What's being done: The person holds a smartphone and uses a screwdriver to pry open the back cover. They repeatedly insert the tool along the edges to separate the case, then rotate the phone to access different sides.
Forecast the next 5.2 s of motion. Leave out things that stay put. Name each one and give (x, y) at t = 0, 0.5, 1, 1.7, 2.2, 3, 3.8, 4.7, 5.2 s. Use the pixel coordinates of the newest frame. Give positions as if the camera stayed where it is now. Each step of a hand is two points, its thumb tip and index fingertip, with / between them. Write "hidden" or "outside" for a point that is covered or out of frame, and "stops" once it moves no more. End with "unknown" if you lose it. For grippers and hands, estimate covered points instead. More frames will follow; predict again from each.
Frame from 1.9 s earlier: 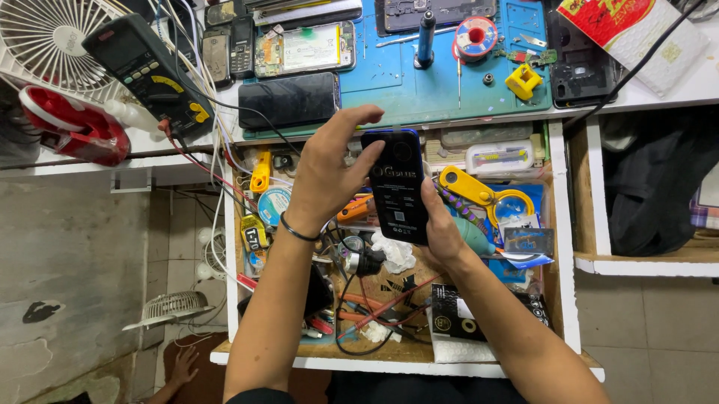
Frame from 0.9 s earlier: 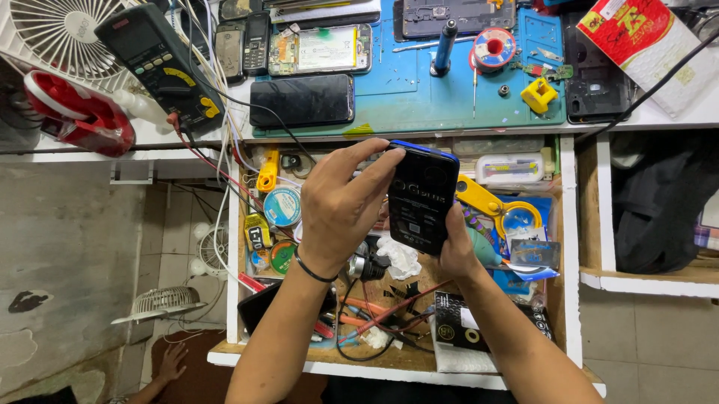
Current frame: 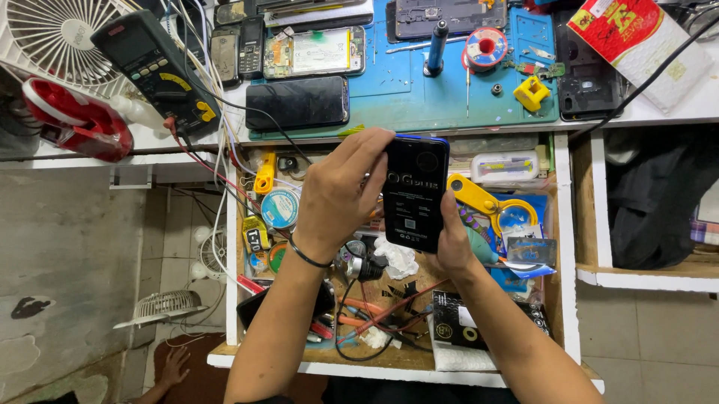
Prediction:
blue smartphone with black OG Plus panel: (415, 192) (415, 193) (411, 193) (412, 191) (402, 194) (384, 199) (385, 210) (408, 236) (402, 225)
left hand: (386, 154)/(396, 137) (386, 154)/(397, 140) (382, 147)/(385, 133) (404, 194)/(397, 178) (405, 200)/(400, 204) (375, 197)/(381, 196) (372, 198)/(380, 189) (398, 238)/(406, 233) (390, 226)/(398, 218)
right hand: (453, 192)/(399, 185) (450, 185)/(392, 192) (447, 190)/(390, 188) (450, 178)/(398, 184) (434, 190)/(404, 184) (416, 203)/(418, 215) (409, 220)/(425, 238) (453, 198)/(445, 215) (451, 189)/(439, 216)

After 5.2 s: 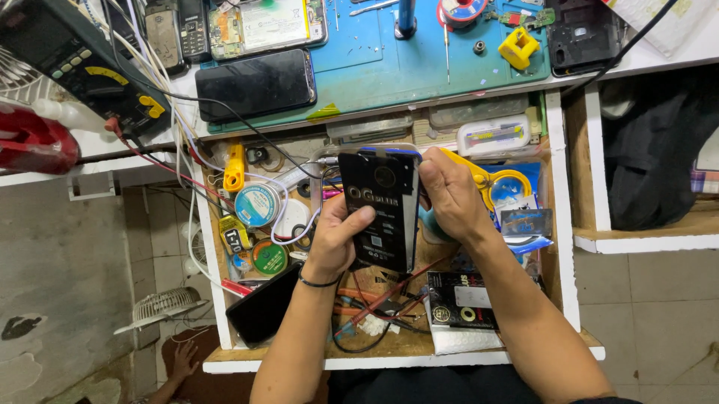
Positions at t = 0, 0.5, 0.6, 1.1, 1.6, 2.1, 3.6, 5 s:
blue smartphone with black OG Plus panel: (381, 208) (328, 178) (322, 176) (318, 173) (341, 179) (366, 191) (410, 177) (411, 188)
left hand: (369, 209)/(377, 199) (308, 179)/(314, 157) (301, 183)/(305, 160) (303, 178)/(303, 161) (331, 182)/(333, 171) (361, 193)/(365, 187) (396, 179)/(393, 158) (375, 163)/(358, 194)
right hand: (430, 163)/(420, 193) (382, 211)/(405, 223) (385, 210)/(406, 225) (383, 205)/(398, 221) (387, 189)/(405, 210) (403, 176)/(401, 191) (443, 148)/(415, 146) (444, 152)/(414, 157)

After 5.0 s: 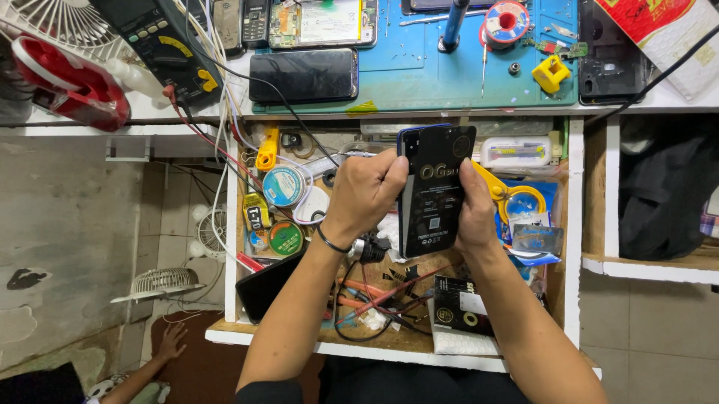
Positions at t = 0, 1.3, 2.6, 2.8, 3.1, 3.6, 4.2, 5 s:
blue smartphone with black OG Plus panel: (434, 189) (437, 187) (446, 186) (446, 185) (453, 184) (444, 183) (418, 190) (389, 196)
left hand: (406, 158)/(385, 187) (412, 178)/(384, 204) (413, 173)/(392, 196) (425, 163)/(401, 187) (419, 174)/(403, 196) (415, 195)/(396, 218) (418, 184)/(421, 181) (378, 195)/(388, 176)
right hand: (468, 161)/(439, 162) (469, 160)/(443, 160) (478, 158)/(450, 148) (476, 160)/(449, 149) (480, 159)/(451, 149) (476, 159)/(451, 152) (444, 169)/(417, 169) (415, 194)/(431, 216)

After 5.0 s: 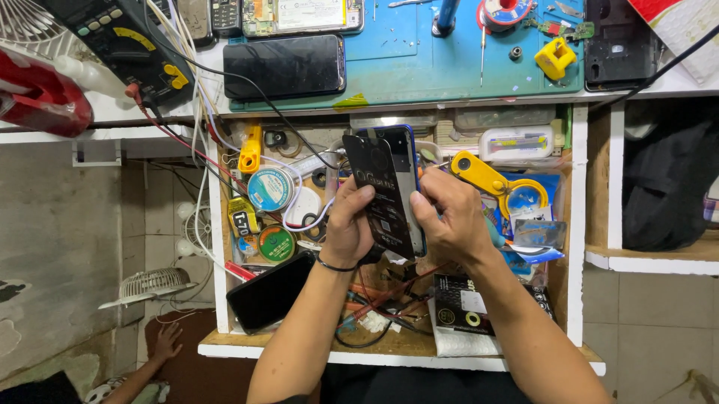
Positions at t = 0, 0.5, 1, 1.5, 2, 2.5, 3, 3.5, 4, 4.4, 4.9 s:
blue smartphone with black OG Plus panel: (385, 192) (379, 186) (371, 181) (364, 175) (363, 176) (361, 178) (391, 201) (402, 207) stops
left hand: (373, 191)/(382, 170) (365, 188)/(373, 168) (359, 178)/(365, 159) (351, 178)/(355, 158) (350, 174)/(353, 161) (348, 176)/(352, 163) (374, 188)/(388, 167) (386, 191)/(401, 167) stops
right hand: (413, 190)/(431, 211) (411, 184)/(427, 211) (403, 192)/(421, 216) (404, 187)/(399, 155) (401, 187)/(394, 159) (396, 189)/(386, 164) (430, 195)/(403, 136) (420, 212)/(390, 158) (423, 201)/(390, 154) (427, 204)/(395, 156) (430, 207)/(389, 157)

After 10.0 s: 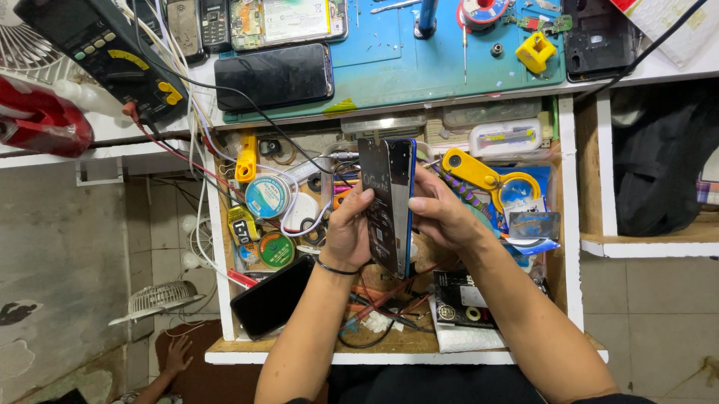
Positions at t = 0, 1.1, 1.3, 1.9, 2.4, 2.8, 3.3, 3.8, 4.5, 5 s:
blue smartphone with black OG Plus panel: (388, 205) (387, 207) (388, 207) (388, 207) (378, 202) (386, 206) (388, 207) (388, 207) (390, 207) (402, 209)
left hand: (374, 190)/(387, 168) (374, 191)/(387, 169) (374, 191)/(387, 168) (374, 191)/(387, 168) (354, 185)/(365, 163) (372, 193)/(384, 167) (373, 191)/(386, 166) (373, 193)/(386, 168) (375, 193)/(388, 170) (386, 197)/(399, 181)
right hand: (412, 204)/(385, 164) (413, 205)/(385, 165) (412, 206)/(382, 163) (414, 208)/(383, 166) (425, 193)/(392, 148) (413, 203)/(383, 160) (411, 206)/(384, 164) (412, 206)/(384, 164) (411, 207)/(383, 164) (427, 208)/(393, 166)

